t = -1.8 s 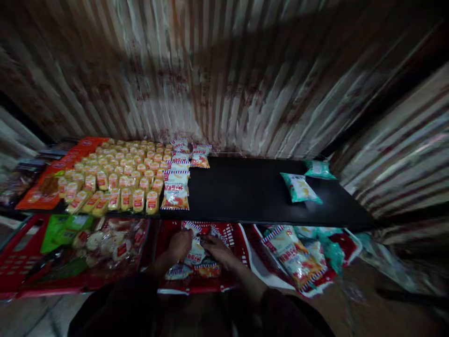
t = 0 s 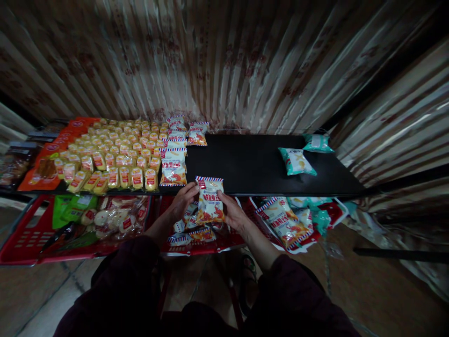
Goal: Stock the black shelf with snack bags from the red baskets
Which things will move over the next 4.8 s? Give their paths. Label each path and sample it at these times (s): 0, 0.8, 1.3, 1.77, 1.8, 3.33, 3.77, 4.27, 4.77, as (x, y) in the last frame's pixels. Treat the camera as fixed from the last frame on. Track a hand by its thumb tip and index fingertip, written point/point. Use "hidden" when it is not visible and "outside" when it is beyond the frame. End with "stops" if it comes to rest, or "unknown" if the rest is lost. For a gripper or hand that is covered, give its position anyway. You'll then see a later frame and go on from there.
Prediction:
white and orange snack bag with striped edges: (210, 200) (206, 185) (203, 187) (213, 180) (214, 180) (213, 179) (210, 178) (208, 180) (206, 180)
left hand: (202, 187)/(205, 186) (197, 173)/(196, 180) (192, 171)/(191, 180) (210, 183)/(206, 176) (211, 184)/(206, 176) (205, 182)/(209, 176) (215, 190)/(211, 179) (209, 184)/(208, 176) (206, 190)/(204, 185)
right hand: (216, 192)/(210, 194) (208, 203)/(206, 193) (206, 204)/(206, 197) (213, 197)/(215, 190) (213, 197)/(215, 189) (216, 201)/(216, 181) (214, 203)/(210, 184) (218, 196)/(214, 184) (218, 196)/(215, 182)

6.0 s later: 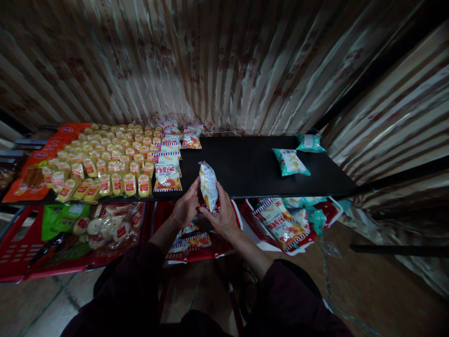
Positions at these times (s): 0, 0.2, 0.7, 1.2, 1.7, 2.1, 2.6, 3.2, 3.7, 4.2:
white and orange snack bag with striped edges: (208, 187) (212, 187) (214, 178) (210, 172) (207, 169) (205, 162) (199, 154) (194, 145) stops
left hand: (196, 184)/(204, 175) (199, 188)/(205, 176) (204, 195)/(206, 179) (205, 189)/(205, 175) (202, 186)/(201, 170) (202, 179)/(200, 164) (199, 173)/(197, 159) (198, 171)/(196, 156) (196, 171)/(196, 154) (194, 169)/(192, 155)
right hand: (201, 209)/(217, 183) (206, 204)/(219, 182) (217, 195)/(217, 183) (215, 185)/(221, 174) (211, 180)/(215, 172) (209, 174)/(213, 166) (203, 164)/(206, 156) (199, 156)/(201, 149) stops

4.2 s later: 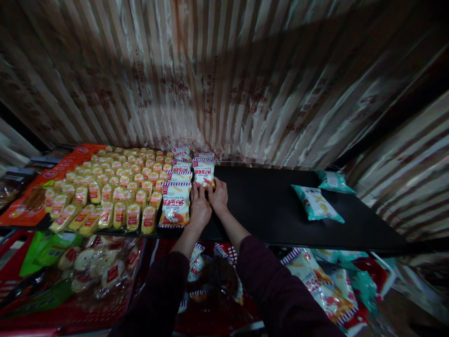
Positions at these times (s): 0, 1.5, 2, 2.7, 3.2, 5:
left hand: (204, 202)/(202, 185) (204, 197)/(203, 181) (204, 195)/(203, 181) (207, 204)/(212, 189) (204, 228)/(212, 214) (188, 301)/(192, 306)
right hand: (210, 185)/(212, 177) (208, 183)/(211, 172) (207, 183)/(211, 173) (212, 193)/(212, 183) (213, 203)/(210, 191) (189, 281)/(186, 282)

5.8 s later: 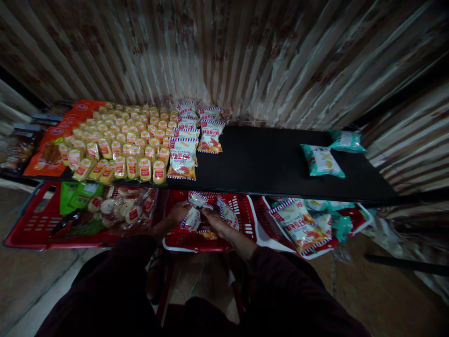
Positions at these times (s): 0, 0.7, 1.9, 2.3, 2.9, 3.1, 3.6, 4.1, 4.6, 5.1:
white and orange snack bag with striped edges: (192, 219) (196, 214) (206, 219) (211, 220) (219, 205) (219, 204) (222, 202) (226, 199) (234, 189) (236, 187)
left hand: (193, 205)/(195, 209) (191, 203)/(194, 202) (196, 191)/(195, 198) (203, 186)/(201, 197) (193, 180)/(206, 187) (195, 182)/(206, 185) (204, 182)/(211, 181) (209, 176)/(214, 177) (212, 174)/(211, 171) (219, 191)/(217, 174)
right hand: (201, 208)/(199, 209) (210, 204)/(206, 207) (221, 204)/(212, 209) (222, 216)/(212, 208) (229, 206)/(221, 197) (229, 205)/(221, 197) (228, 203)/(220, 198) (229, 198)/(220, 197) (238, 189)/(229, 186) (247, 184)/(231, 182)

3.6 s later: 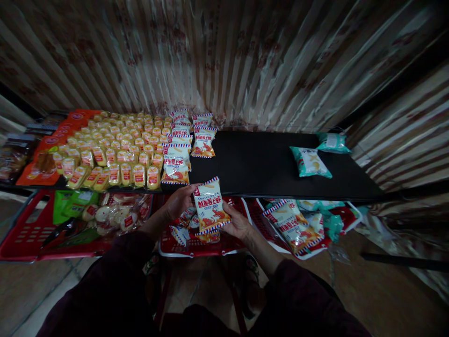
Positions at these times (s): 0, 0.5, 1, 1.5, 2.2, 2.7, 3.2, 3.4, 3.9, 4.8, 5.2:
white and orange snack bag with striped edges: (210, 205) (213, 201) (220, 190) (220, 189) (222, 186) (217, 181) (209, 181) (210, 181) (209, 180) (215, 195) (220, 199)
left hand: (196, 186)/(204, 185) (201, 180)/(207, 181) (204, 178)/(204, 175) (211, 194)/(209, 178) (215, 196)/(218, 183) (221, 199)/(213, 178) (207, 195)/(207, 185) (202, 190)/(206, 181) (202, 190)/(203, 180) (206, 205)/(207, 189) (211, 208)/(214, 195)
right hand: (221, 206)/(213, 201) (222, 201)/(214, 200) (230, 191)/(221, 189) (238, 186)/(224, 185) (234, 186)/(224, 179) (228, 196)/(228, 176) (229, 192)/(225, 179) (229, 191)/(226, 178) (224, 194)/(224, 180) (232, 188)/(230, 185) (237, 181)/(236, 186)

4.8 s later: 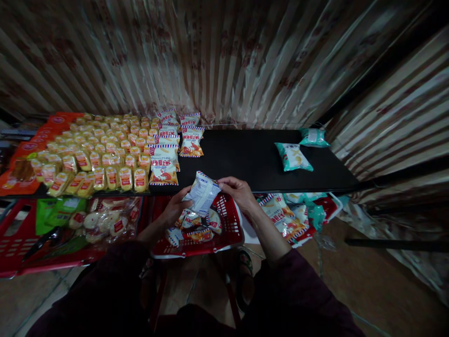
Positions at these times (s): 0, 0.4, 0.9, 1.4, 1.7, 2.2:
white and orange snack bag with striped edges: (203, 194) (208, 197) (202, 183) (209, 184) (211, 181) (216, 177)
left hand: (194, 204)/(196, 188) (199, 207)/(203, 194) (195, 194)/(196, 180) (197, 195)/(201, 181) (204, 199)/(206, 182) (197, 189)/(195, 180)
right hand: (219, 185)/(218, 183) (224, 178)/(224, 183) (217, 185)/(213, 176) (212, 194)/(210, 175) (207, 197)/(208, 177) (220, 184)/(221, 172)

